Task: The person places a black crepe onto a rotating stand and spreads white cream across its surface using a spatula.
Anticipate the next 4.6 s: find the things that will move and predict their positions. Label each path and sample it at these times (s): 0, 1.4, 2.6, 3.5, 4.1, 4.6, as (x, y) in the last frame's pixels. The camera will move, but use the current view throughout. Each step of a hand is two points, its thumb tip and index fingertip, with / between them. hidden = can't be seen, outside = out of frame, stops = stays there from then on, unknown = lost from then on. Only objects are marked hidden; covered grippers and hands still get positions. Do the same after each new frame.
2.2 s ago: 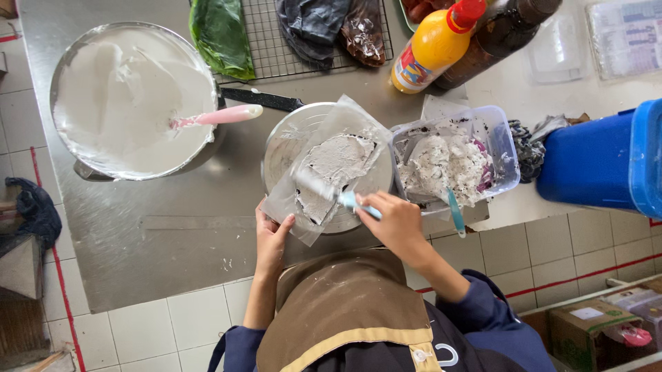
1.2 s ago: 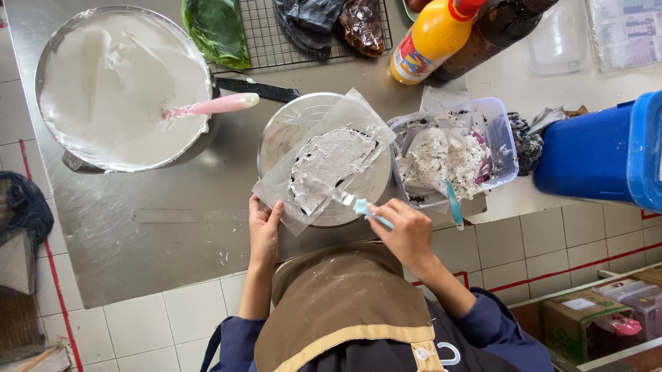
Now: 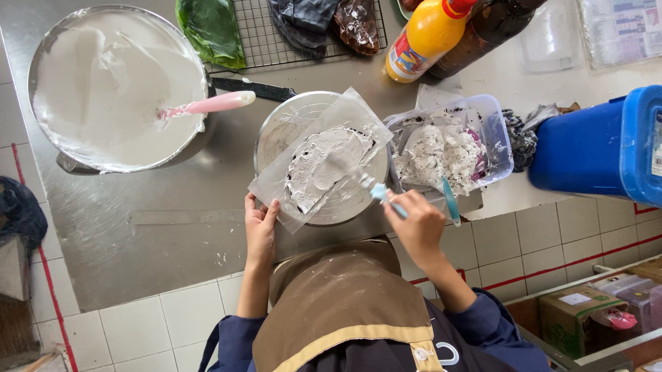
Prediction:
offset spatula with light blue handle: (372, 187) (372, 177) (338, 195) (349, 173) (389, 158) (433, 158)
left hand: (276, 201)/(263, 186) (269, 205)/(273, 193) (272, 201)/(277, 196) (270, 200)/(278, 198) (273, 203)/(278, 200) (262, 201)/(267, 198)
right hand: (383, 205)/(388, 202) (387, 194)/(392, 188) (359, 204)/(364, 202) (368, 184)/(375, 178) (394, 173)/(401, 171) (429, 180)/(439, 171)

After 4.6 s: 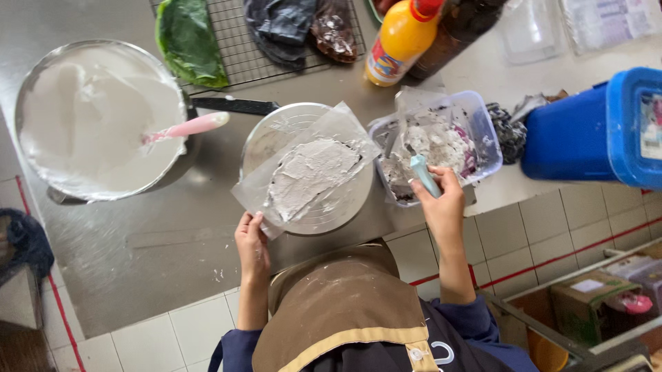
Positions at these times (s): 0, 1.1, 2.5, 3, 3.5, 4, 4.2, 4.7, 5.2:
offset spatula with light blue handle: (416, 160) (386, 172) (409, 181) stops
black half-moon crepe: (287, 21) (287, 21) (287, 21) (287, 21) (287, 21) (287, 22) (283, 25) (251, 69) (295, 57)
left hand: (258, 217)/(263, 214) (239, 218)/(246, 219) (248, 209)/(255, 203) (255, 211)/(262, 202) (243, 215)/(253, 203) (221, 218)/(222, 207) (226, 207)/(221, 195) (236, 73)/(275, 68) (273, 67)/(304, 56)
right hand: (418, 181)/(427, 171) (389, 198)/(378, 200) (419, 221)/(417, 221) (382, 117)/(387, 106) (310, 34)/(308, 32) (304, 23)/(310, 8) (300, 20)/(303, 9) (270, 72)/(252, 57) (304, 110)/(311, 83)

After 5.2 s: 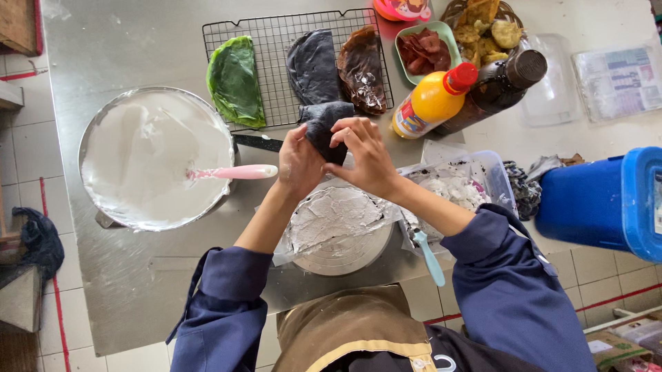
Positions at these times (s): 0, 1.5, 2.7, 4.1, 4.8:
black half-moon crepe: (327, 128) (337, 137) (425, 157) (329, 219) (329, 223)
left hand: (303, 126)/(332, 118) (328, 130)/(334, 116) (314, 95)/(319, 102) (285, 232)/(285, 222) (293, 250)/(289, 228)
right hand: (327, 167)/(337, 145) (344, 129)/(340, 132) (469, 140)/(455, 138) (378, 208)/(381, 205) (378, 212)/(379, 206)

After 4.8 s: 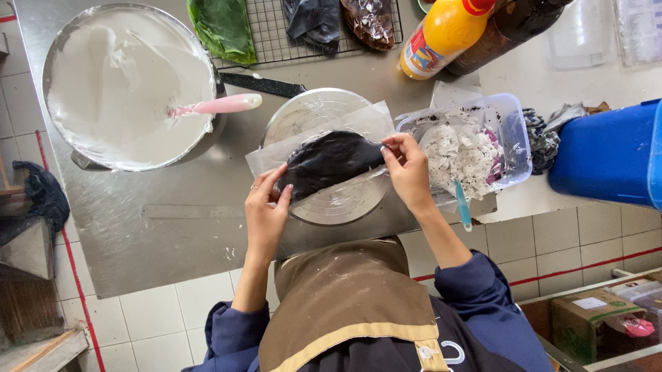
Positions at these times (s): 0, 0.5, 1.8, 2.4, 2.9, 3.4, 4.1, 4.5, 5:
teal-handled scraper spatula: (460, 196) (460, 196) (460, 196) (477, 184) (483, 184) (485, 176) (381, 168) (483, 159) (476, 193)
left hand: (291, 188)/(286, 164) (284, 192)/(270, 172) (331, 173)/(322, 139) (428, 239)/(422, 212) (434, 219)/(411, 188) (436, 224)/(425, 200) (282, 205)/(276, 194) (280, 209)/(291, 203) (279, 200)/(286, 190)
right hand: (384, 150)/(385, 143) (385, 153)/(389, 143) (377, 179)/(385, 146) (484, 216)/(487, 208) (494, 198)/(482, 201) (498, 210)/(487, 210) (423, 177)/(414, 173) (500, 186)/(496, 185) (469, 210)/(486, 210)

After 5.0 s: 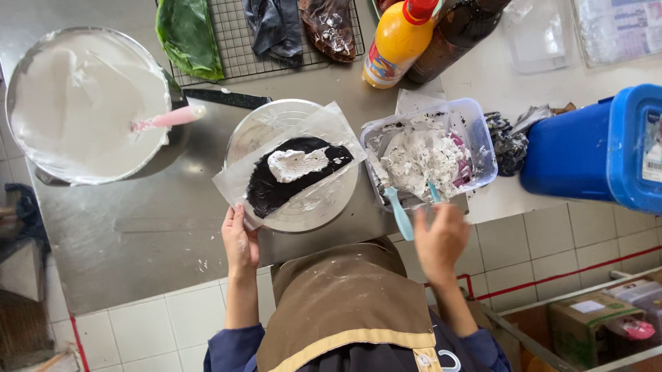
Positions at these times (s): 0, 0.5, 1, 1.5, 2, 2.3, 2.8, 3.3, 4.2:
offset spatula with light blue handle: (391, 193) (385, 194) (393, 204) (392, 204) (328, 211) (322, 207) (335, 220) (323, 193) (300, 213)
left hand: (237, 206)/(244, 196) (233, 203)/(242, 194) (232, 201)/(242, 196) (236, 204)/(245, 196) (243, 207)/(251, 199) (248, 210)/(255, 201) (246, 210)/(253, 199) (250, 211)/(257, 202) (247, 205)/(257, 200)
right hand: (425, 205)/(441, 204) (391, 216)/(403, 204) (411, 221)/(412, 215) (401, 220)/(390, 218) (353, 225)/(351, 211) (351, 214)/(349, 204) (361, 231)/(350, 239) (335, 208)/(341, 207) (321, 224)/(322, 221)

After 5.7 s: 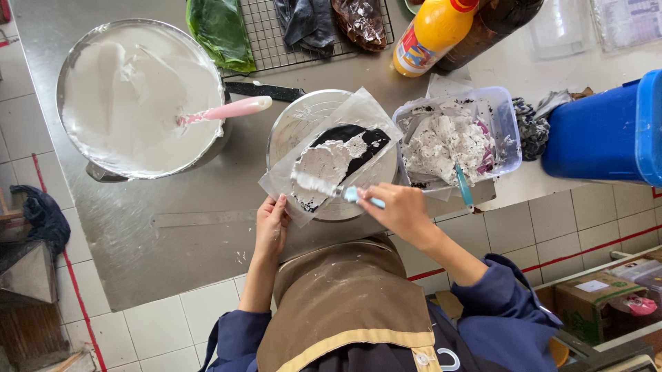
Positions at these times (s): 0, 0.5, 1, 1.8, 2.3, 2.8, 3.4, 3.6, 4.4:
offset spatula with light blue handle: (343, 192) (344, 212) (348, 197) (354, 188) (361, 174) (358, 180) (363, 164) (362, 169) (375, 143)
left hand: (281, 196)/(289, 190) (280, 197)/(288, 192) (280, 197)/(288, 192) (287, 201)/(286, 187) (290, 204)/(290, 190) (301, 213)/(300, 202) (308, 216)/(308, 206) (294, 206)/(291, 194) (299, 199)/(288, 183)
right hand: (360, 199)/(368, 200) (361, 218)/(368, 216) (366, 205)/(368, 200) (360, 203)/(365, 201) (366, 187)/(374, 188) (369, 188)/(374, 189) (374, 177)/(376, 171) (370, 183)/(373, 175) (389, 156)/(397, 156)

